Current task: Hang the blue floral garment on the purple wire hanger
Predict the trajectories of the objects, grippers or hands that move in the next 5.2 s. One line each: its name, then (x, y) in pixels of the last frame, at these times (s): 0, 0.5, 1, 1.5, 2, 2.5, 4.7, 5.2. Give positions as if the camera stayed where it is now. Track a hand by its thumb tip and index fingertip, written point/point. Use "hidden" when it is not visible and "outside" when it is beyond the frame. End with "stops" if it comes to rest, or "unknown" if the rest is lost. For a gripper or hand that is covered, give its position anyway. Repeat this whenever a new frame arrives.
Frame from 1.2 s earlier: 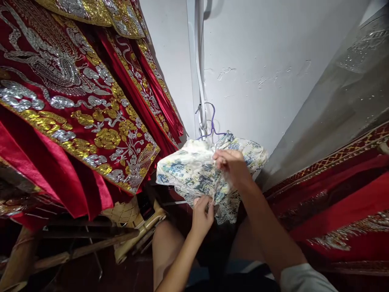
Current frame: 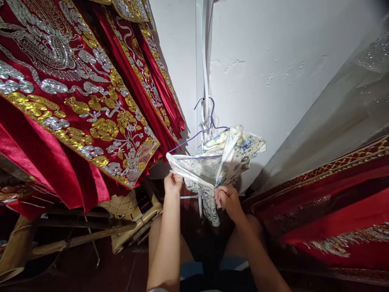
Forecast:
blue floral garment: (218, 166) (224, 198) (224, 210) (200, 188) (206, 182) (209, 194) hidden hidden
purple wire hanger: (205, 136) (205, 136) (205, 136) (205, 136) (219, 139) (218, 145) hidden hidden
left hand: (172, 164)/(171, 163) (219, 179)/(219, 184) (213, 219)/(213, 219) (159, 186)/(168, 184) (161, 163)/(167, 155) (179, 146)/(190, 139) unknown
right hand: (216, 190)/(218, 200) (226, 188)/(222, 195) (225, 177)/(222, 174) (223, 159)/(231, 164) (237, 161)/(246, 170) (241, 168)/(241, 159) (294, 228)/(240, 196) (243, 207)/(227, 208)

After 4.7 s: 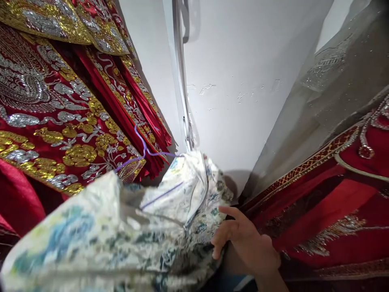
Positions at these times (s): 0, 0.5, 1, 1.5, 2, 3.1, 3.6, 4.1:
blue floral garment: hidden hidden (181, 202) (188, 192) (193, 192) (204, 179) (212, 193) (199, 242)
right hand: (267, 235)/(220, 209) (227, 219)/(214, 222) (195, 219)/(201, 229) (196, 224)/(196, 236) (192, 160)/(190, 170) (203, 207)/(205, 221) (212, 211)/(216, 223) (197, 211)/(201, 220)

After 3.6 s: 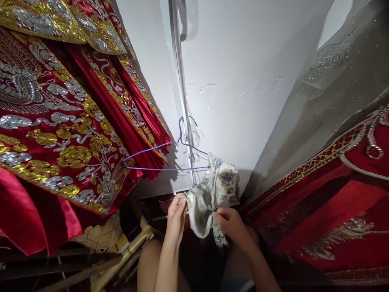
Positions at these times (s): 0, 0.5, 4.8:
blue floral garment: (213, 195) (199, 246) (199, 193)
purple wire hanger: (176, 152) (176, 152) (211, 138)
left hand: (186, 199)/(188, 201) (200, 246)/(204, 227) (154, 202)/(166, 194)
right hand: (212, 214)/(217, 226) (197, 213)/(201, 224) (259, 157)/(255, 162)

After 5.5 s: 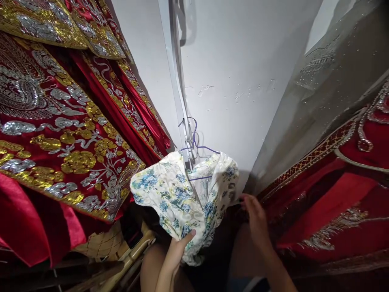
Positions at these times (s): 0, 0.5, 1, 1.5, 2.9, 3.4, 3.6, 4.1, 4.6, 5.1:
blue floral garment: (185, 199) (188, 196) (203, 182) (199, 190) (206, 182) (220, 197) (217, 220) (206, 224) (191, 217) (200, 205)
purple wire hanger: (194, 152) (194, 152) (194, 152) (194, 152) (194, 152) (194, 152) (194, 152) (194, 152) (194, 152) (212, 154)
left hand: (194, 227)/(185, 213) (183, 225)/(164, 220) (212, 220)/(213, 224) (211, 214)/(211, 216) unknown
right hand: (243, 196)/(238, 197) (207, 213)/(210, 228) (208, 196)/(206, 207) (208, 161)/(204, 170) (208, 205)/(212, 216) (222, 212)/(230, 225) (218, 207)/(217, 209) (202, 189)/(197, 189) (207, 170)/(208, 177) (214, 179)/(221, 185)

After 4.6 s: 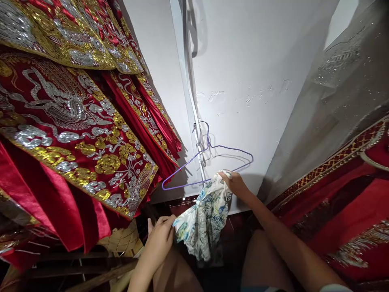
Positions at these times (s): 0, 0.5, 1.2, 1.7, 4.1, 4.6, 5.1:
blue floral garment: (204, 219) (212, 208) (216, 204) (221, 209) hidden hidden (196, 201)
purple wire hanger: (208, 158) (223, 158) (216, 159) (224, 160) hidden hidden (201, 151)
left hand: (173, 227)/(180, 224) (171, 180)/(172, 180) (176, 173)/(184, 165) (177, 172)/(184, 165) unknown
right hand: (218, 173)/(220, 180) (226, 183)/(233, 189) (258, 183)/(256, 158) (273, 183)/(263, 183) unknown

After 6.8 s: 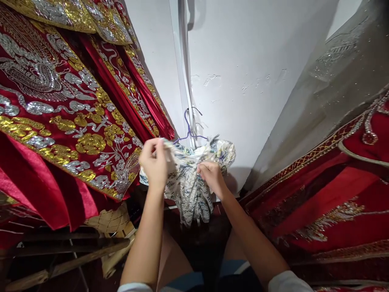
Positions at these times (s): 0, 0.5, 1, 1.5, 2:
blue floral garment: (190, 178) (206, 177) (210, 183) (206, 214) (196, 200)
left hand: (160, 144)/(162, 147) (152, 170)/(154, 172) (181, 180)/(183, 178) (204, 180)/(206, 182) (179, 202)/(179, 209)
right hand: (200, 167)/(200, 175) (211, 189)/(212, 200) (219, 197)/(222, 208) (202, 203)/(203, 201) (205, 155)/(202, 156)

